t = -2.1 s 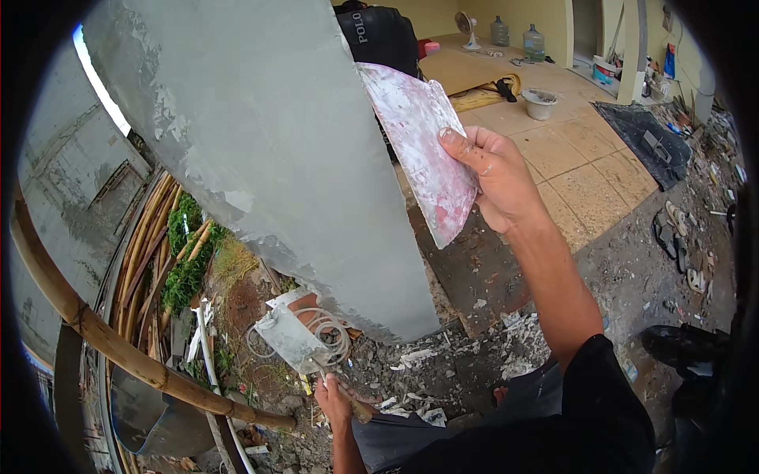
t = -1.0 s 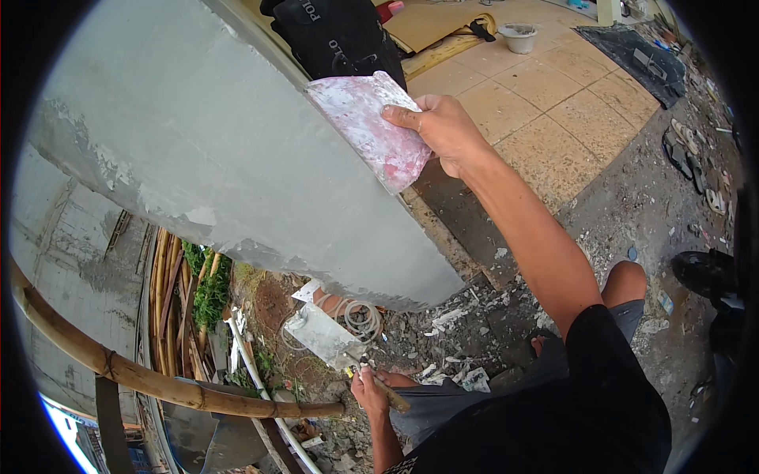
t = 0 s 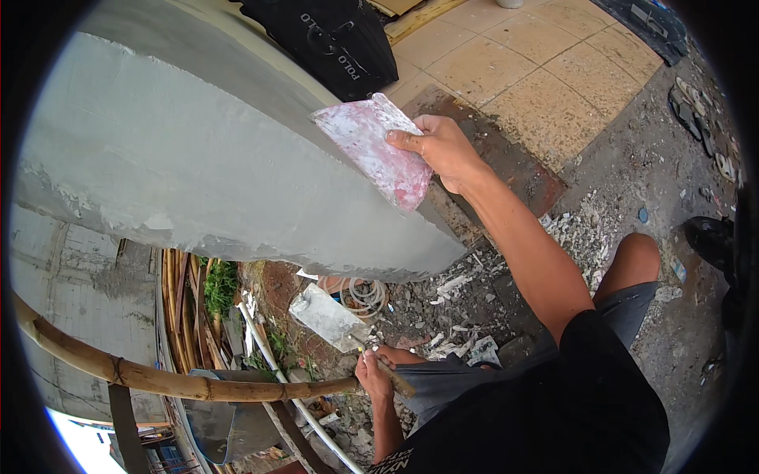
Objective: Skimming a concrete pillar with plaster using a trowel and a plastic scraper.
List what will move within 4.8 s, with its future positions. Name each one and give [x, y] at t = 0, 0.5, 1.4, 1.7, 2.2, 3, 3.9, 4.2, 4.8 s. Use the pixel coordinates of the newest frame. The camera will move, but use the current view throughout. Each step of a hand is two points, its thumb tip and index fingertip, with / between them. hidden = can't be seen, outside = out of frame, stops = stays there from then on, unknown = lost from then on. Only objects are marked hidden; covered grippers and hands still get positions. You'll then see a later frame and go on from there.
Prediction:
pink plastic scraper: [378, 148] [397, 169] [424, 214] [421, 177] [432, 193] [453, 233] [465, 228] [466, 235] [495, 237]
metal trowel with wooden handle: [331, 320] [333, 323] [333, 329] [339, 327] [343, 327] [350, 334] [359, 333] [359, 334] [440, 328]
left hand: [364, 352]/[378, 358] [366, 354]/[379, 361] [363, 360]/[374, 368] [368, 360]/[379, 368] [369, 362]/[380, 369] [378, 366]/[389, 374] [385, 365]/[396, 374] [386, 366]/[396, 375] [435, 372]/[432, 387]
right hand: [388, 138]/[395, 138] [410, 160]/[417, 158] [438, 200]/[448, 198] [433, 176]/[443, 174] [440, 191]/[453, 191] [461, 227]/[469, 224] [473, 224]/[488, 219] [472, 231]/[487, 226] [500, 225]/[502, 230]

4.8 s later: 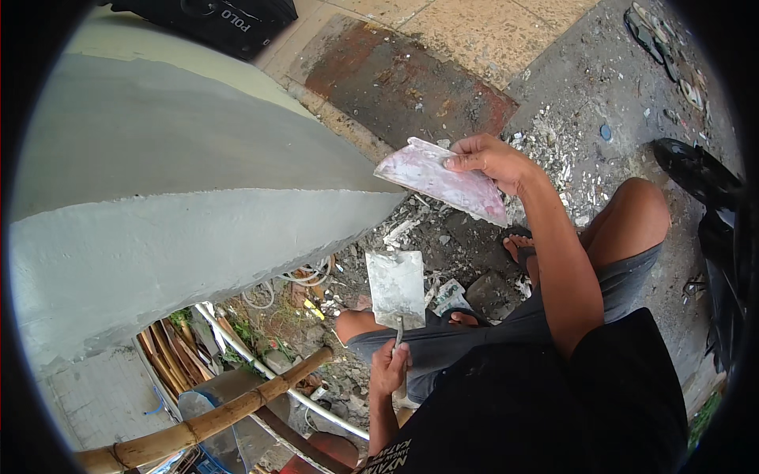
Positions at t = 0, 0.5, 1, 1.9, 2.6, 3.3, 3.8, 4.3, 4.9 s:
pink plastic scraper: [442, 180] [444, 220] [507, 187] hidden hidden hidden hidden hidden hidden
metal trowel with wooden handle: [397, 292] [420, 280] [480, 375] hidden hidden hidden hidden hidden hidden
left hand: [404, 343]/[406, 358] [421, 328]/[415, 335] outside unknown
right hand: [447, 166]/[450, 169] [448, 204]/[460, 204] [524, 172]/[531, 185] unknown

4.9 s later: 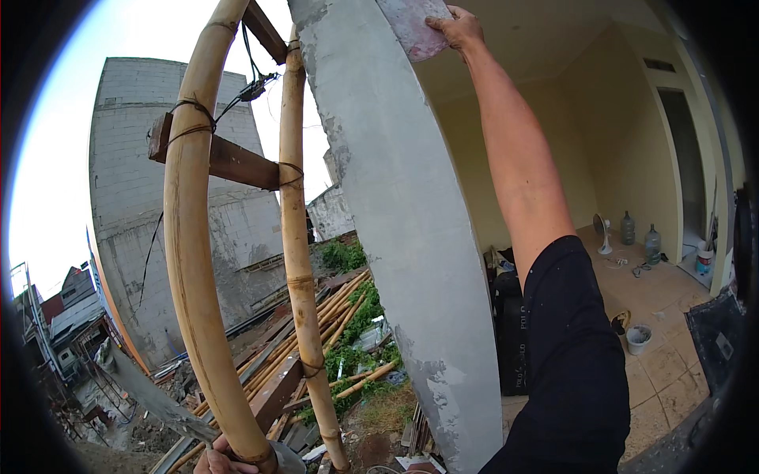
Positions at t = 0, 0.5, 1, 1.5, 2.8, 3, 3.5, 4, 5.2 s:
pink plastic scraper: [416, 23] [400, 10] [414, 33] [547, 255] outside outside outside outside outside
metal trowel with wooden handle: [152, 395] [151, 397] [148, 396] [311, 434] outside outside outside outside outside
left hand: [210, 451]/[231, 461] [208, 452]/[236, 456] [211, 454]/[226, 447] outside outside outside outside outside outside
right hand: [430, 21]/[442, 12] [414, 2]/outside [431, 20]/[442, 17] [563, 254]/[561, 228] outside outside outside outside outside

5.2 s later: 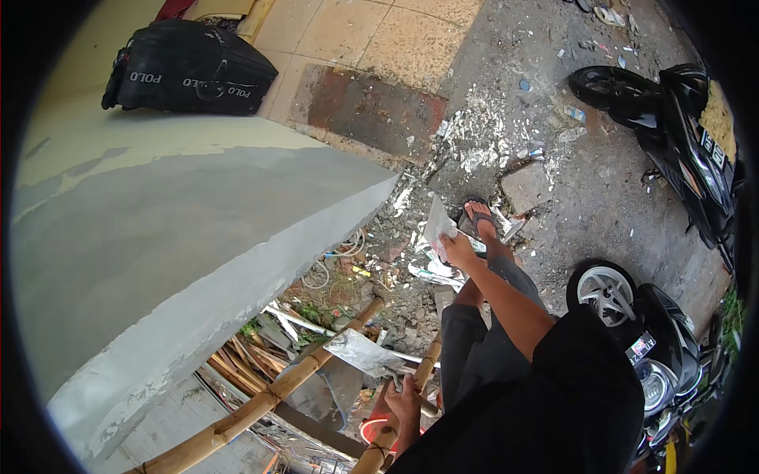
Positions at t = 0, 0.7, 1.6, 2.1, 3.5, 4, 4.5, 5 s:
pink plastic scraper: [440, 229] [418, 175] [413, 125] [395, 151] [386, 157] [384, 158] [432, 145] [481, 133]
metal trowel with wooden handle: [368, 354] [384, 305] [352, 286] [347, 284] [343, 283] [344, 280] [344, 282] [344, 276]
left hand: [408, 374]/[412, 381] [413, 329]/[420, 333] [382, 295]/[384, 290] [374, 299]/[378, 294] stops
right hand: [440, 235]/[443, 238] [422, 178]/[423, 169] [425, 119]/[417, 115] [405, 149]/[397, 143] [397, 151]/[392, 144] [394, 155]/[392, 149] [379, 160]/[378, 157] [490, 133]/[488, 124]

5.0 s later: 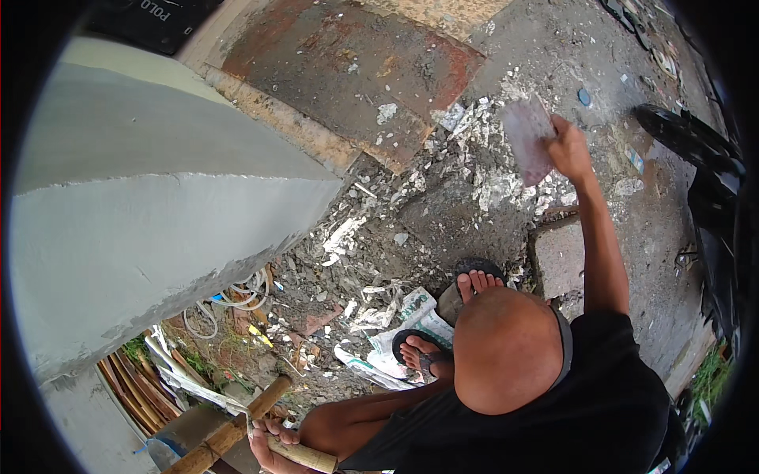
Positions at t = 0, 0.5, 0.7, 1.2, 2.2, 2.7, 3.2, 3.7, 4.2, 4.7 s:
pink plastic scraper: [529, 141] [525, 173] [478, 174] [498, 152] [378, 264] [404, 214] [343, 175] [337, 160] [338, 173] [329, 163]
metal trowel with wooden handle: [193, 379] [190, 393] [213, 387] [320, 337] [324, 310] [330, 319] [320, 326] [322, 324] [318, 325] [312, 324]
left hand: [250, 434]/[262, 425] [281, 451]/[289, 447] [307, 455]/[303, 441] [360, 418]/[356, 416] [383, 359]/[366, 364] [386, 371]/[369, 373] [382, 375]/[365, 380] [383, 374]/[368, 378] [380, 374]/[361, 377] [376, 373]/[360, 378]
right hand: [549, 144]/[544, 128] [560, 181]/[521, 162] [521, 205]/[498, 165] [531, 164]/[529, 142] [400, 251]/[384, 230] [420, 201]/[405, 189] [359, 180]/[349, 167] [345, 153]/[332, 144] [345, 167]/[342, 160] [338, 158]/[336, 153]

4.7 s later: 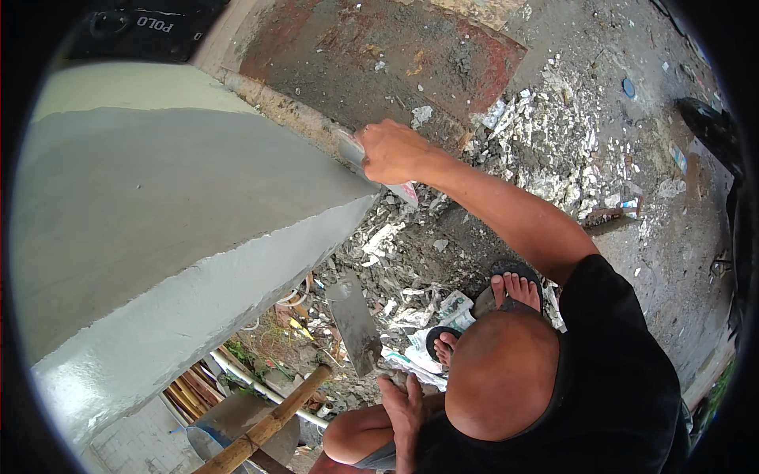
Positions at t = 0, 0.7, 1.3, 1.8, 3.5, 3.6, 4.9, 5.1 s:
pink plastic scraper: [368, 166] [364, 158] [337, 168] [276, 164] [294, 142] [326, 135] [335, 178] [277, 177]
right hand: [378, 161]/[375, 153] [364, 140]/[362, 133] [343, 151]/[342, 149] [319, 190]/[335, 191] [281, 141]/[306, 135] [314, 132]/[333, 128] [328, 157]/[336, 143] [256, 150]/[275, 136]

